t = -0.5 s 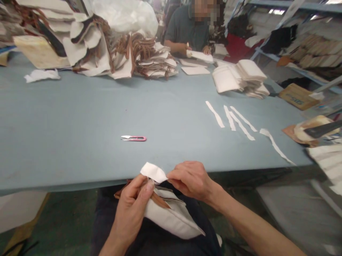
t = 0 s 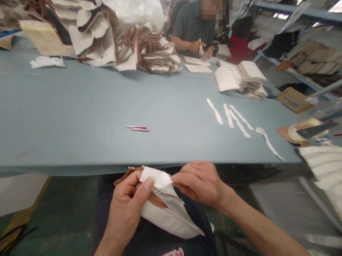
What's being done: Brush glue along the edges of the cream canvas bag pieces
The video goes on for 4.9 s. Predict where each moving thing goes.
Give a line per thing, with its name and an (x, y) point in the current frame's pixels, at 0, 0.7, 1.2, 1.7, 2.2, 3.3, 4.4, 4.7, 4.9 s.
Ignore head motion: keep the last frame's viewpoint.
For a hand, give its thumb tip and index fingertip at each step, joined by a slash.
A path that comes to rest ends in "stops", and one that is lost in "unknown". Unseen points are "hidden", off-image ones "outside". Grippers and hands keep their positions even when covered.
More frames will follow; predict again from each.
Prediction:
white fabric strip: (157, 178) (163, 195) (171, 199) (173, 188) (166, 201) (165, 198) (161, 203) (156, 200) (157, 202)
cream canvas bag with brown lining: (167, 210) (164, 223) (172, 231) (168, 220) (158, 215) (155, 207) (149, 211) stops
left hand: (154, 178)/(153, 180) (144, 190)/(144, 200) (160, 200)/(158, 210) (153, 192)/(147, 175) (156, 208)/(152, 218) (151, 197)/(157, 189) (147, 203)/(146, 198) (142, 195)/(142, 197) (141, 199)/(144, 207)
right hand: (175, 182)/(173, 185) (172, 195)/(172, 180) (158, 193)/(159, 190) (165, 178)/(166, 181) (164, 193)/(164, 198) (158, 185)/(163, 190) (149, 190)/(157, 195) (149, 191)/(156, 196) (148, 194)/(156, 198)

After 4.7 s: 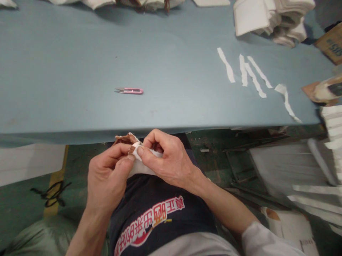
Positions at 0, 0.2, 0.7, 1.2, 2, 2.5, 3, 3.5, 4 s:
white fabric strip: (139, 153) (139, 154) (136, 162) (141, 163) (136, 166) (137, 167) (147, 164) (144, 168) (146, 179)
cream canvas bag with brown lining: (139, 165) (139, 166) (133, 163) (139, 169) (133, 176) (134, 173) (137, 172) (152, 193) (150, 198)
left hand: (134, 154)/(136, 157) (133, 157)/(137, 164) (127, 168)/(137, 172) (130, 160)/(134, 164) (135, 167)/(134, 177) (131, 160)/(126, 174) (116, 148)/(113, 164) (137, 174)/(120, 194) (141, 185)/(133, 200)
right hand: (138, 149)/(148, 154) (138, 152)/(148, 156) (135, 165)/(145, 164) (138, 147)/(141, 153) (132, 173)/(145, 172) (137, 174)/(156, 180) (177, 176)/(183, 179) (119, 201)/(119, 162) (122, 208)/(153, 172)

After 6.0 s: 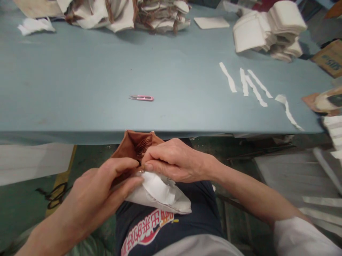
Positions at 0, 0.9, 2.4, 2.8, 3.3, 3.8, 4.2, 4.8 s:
white fabric strip: (158, 188) (164, 197) (173, 197) (179, 212) (183, 220) (177, 216) (186, 218) (175, 199)
cream canvas bag with brown lining: (155, 186) (155, 185) (173, 188) (172, 195) (173, 200) (170, 199) (178, 201) (169, 188)
left hand: (140, 180)/(133, 167) (149, 187)/(133, 189) (153, 177)/(141, 194) (161, 190)/(140, 208) (161, 202)/(142, 220) (160, 194)/(151, 217) (175, 195)/(158, 218) (161, 191)/(134, 197)
right hand: (143, 168)/(148, 172) (149, 177)/(155, 177) (164, 177)/(170, 182) (163, 206)/(166, 197) (165, 212)/(174, 202) (158, 198)/(174, 194) (170, 205)/(184, 193) (170, 179)/(178, 164)

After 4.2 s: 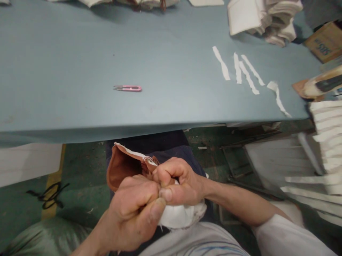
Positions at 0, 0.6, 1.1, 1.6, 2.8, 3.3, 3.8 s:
white fabric strip: (175, 216) (164, 198) (172, 187) (173, 184) (179, 177) (167, 188) (136, 181)
cream canvas bag with brown lining: (167, 199) (158, 187) (164, 174) (163, 175) (169, 167) (168, 176) (144, 168)
left hand: (164, 194)/(144, 221) (147, 191)/(119, 199) (147, 171)/(129, 192) (150, 168)/(132, 194) (156, 166)/(148, 190) (143, 166)/(121, 191) (93, 154)/(88, 167)
right hand: (159, 204)/(175, 189) (156, 179)/(168, 159) (164, 161)/(171, 154) (168, 161)/(178, 156) (164, 143)/(175, 151) (177, 138)/(164, 144) (179, 140)/(175, 148)

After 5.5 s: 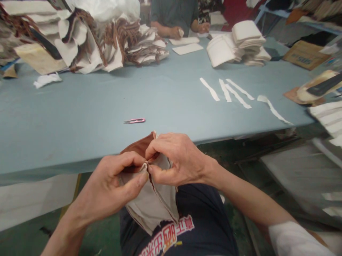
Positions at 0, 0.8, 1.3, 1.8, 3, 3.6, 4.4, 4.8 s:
cream canvas bag with brown lining: (151, 196) (143, 189) (135, 179) (138, 183) (140, 195) (136, 200) (146, 200) (144, 202)
pink thread snips: (135, 121) (135, 121) (133, 120) (150, 135) (140, 165) (164, 119) stops
left hand: (145, 171)/(146, 179) (140, 165)/(135, 177) (129, 161)/(128, 175) (132, 170)/(132, 181) (137, 168)/(138, 181) (138, 178)/(140, 185) unknown
right hand: (152, 167)/(151, 164) (136, 149)/(141, 149) (132, 121)/(136, 120) (141, 131)/(149, 143) (139, 168)/(150, 178) (163, 121)/(166, 124) (135, 187)/(142, 174) (135, 182)/(144, 178)

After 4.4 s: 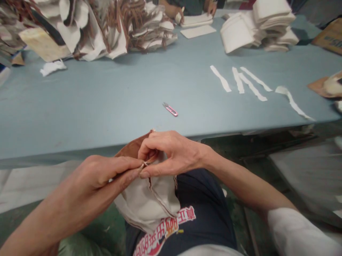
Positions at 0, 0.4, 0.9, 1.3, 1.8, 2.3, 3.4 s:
cream canvas bag with brown lining: (148, 191) (146, 192) (137, 197) (138, 200) (140, 202) (139, 204) (145, 200)
right hand: (137, 177)/(145, 164) (138, 172)/(147, 168) (125, 170)/(149, 165) (128, 172)/(150, 168) (138, 172)/(147, 171) (143, 161)/(138, 164) (138, 162)/(148, 161)

